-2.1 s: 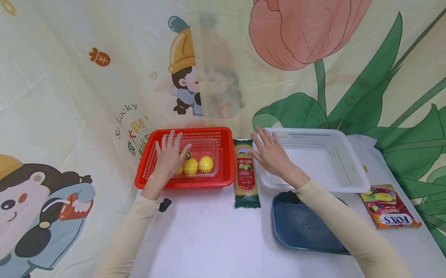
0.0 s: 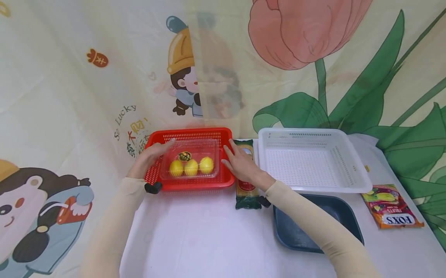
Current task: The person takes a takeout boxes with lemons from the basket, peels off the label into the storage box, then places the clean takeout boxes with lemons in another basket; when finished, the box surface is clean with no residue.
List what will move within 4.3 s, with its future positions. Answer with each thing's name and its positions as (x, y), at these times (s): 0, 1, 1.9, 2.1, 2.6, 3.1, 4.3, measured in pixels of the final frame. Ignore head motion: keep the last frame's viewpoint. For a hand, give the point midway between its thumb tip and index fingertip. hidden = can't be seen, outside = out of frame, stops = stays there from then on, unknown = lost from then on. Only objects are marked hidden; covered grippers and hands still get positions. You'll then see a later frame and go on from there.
clear plastic box of lemons: (191, 159) (192, 159) (191, 159) (191, 159) (190, 156) (185, 153) (177, 166)
round black and gold label sticker: (185, 156) (185, 156) (186, 156) (186, 155) (184, 153) (179, 150) (170, 163)
left hand: (169, 143) (171, 149) (176, 146) (175, 145) (174, 144) (168, 142) (158, 149)

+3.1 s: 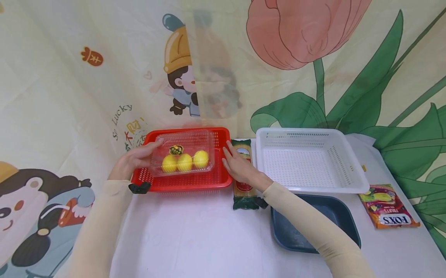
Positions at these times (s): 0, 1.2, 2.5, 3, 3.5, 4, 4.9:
clear plastic box of lemons: (183, 154) (175, 167) (179, 211) (184, 225) stops
round black and gold label sticker: (176, 150) (167, 164) (168, 212) (173, 225) (179, 227) stops
left hand: (165, 142) (155, 149) (153, 187) (153, 202) (160, 206) stops

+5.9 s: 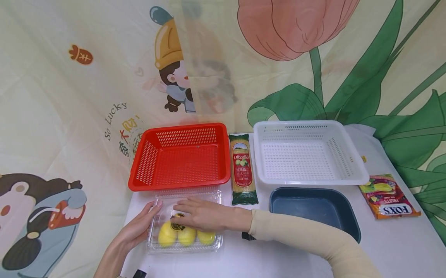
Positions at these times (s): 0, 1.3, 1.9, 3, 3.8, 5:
round black and gold label sticker: (178, 222) (181, 220) (205, 203) (286, 202) (288, 209) (287, 209)
right hand: (177, 224) (181, 225) (205, 210) (287, 205) (287, 211) (282, 209)

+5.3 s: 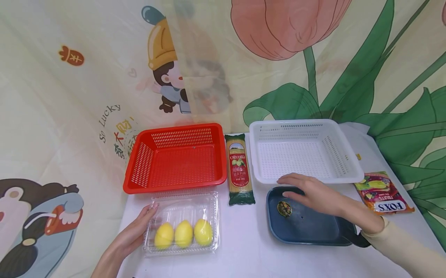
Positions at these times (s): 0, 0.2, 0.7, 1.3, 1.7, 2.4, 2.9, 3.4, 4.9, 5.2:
clear plastic box of lemons: (183, 223) (183, 224) (183, 224) (183, 223) (182, 223) (183, 224) (183, 224) (182, 226) (227, 168) (249, 155)
left hand: (155, 206) (154, 206) (154, 206) (155, 206) (154, 206) (156, 207) (155, 206) (153, 207) (198, 145) (219, 132)
right hand: (279, 190) (284, 176) (301, 150) (333, 138) (339, 137) (337, 141) stops

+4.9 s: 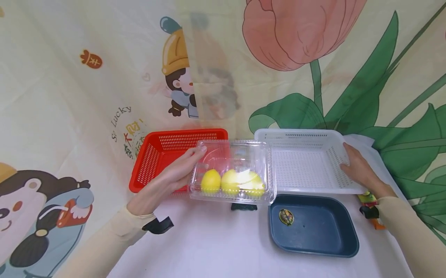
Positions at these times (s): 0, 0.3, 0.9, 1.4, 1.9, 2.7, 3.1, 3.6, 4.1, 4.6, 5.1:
clear plastic box of lemons: (232, 171) (253, 160) (283, 153) (300, 149) (305, 150) (307, 155) (306, 154) (304, 157) stops
left hand: (205, 149) (225, 137) (259, 133) (272, 130) (277, 132) (282, 139) (281, 139) (281, 141) (280, 142) (279, 144) (275, 143)

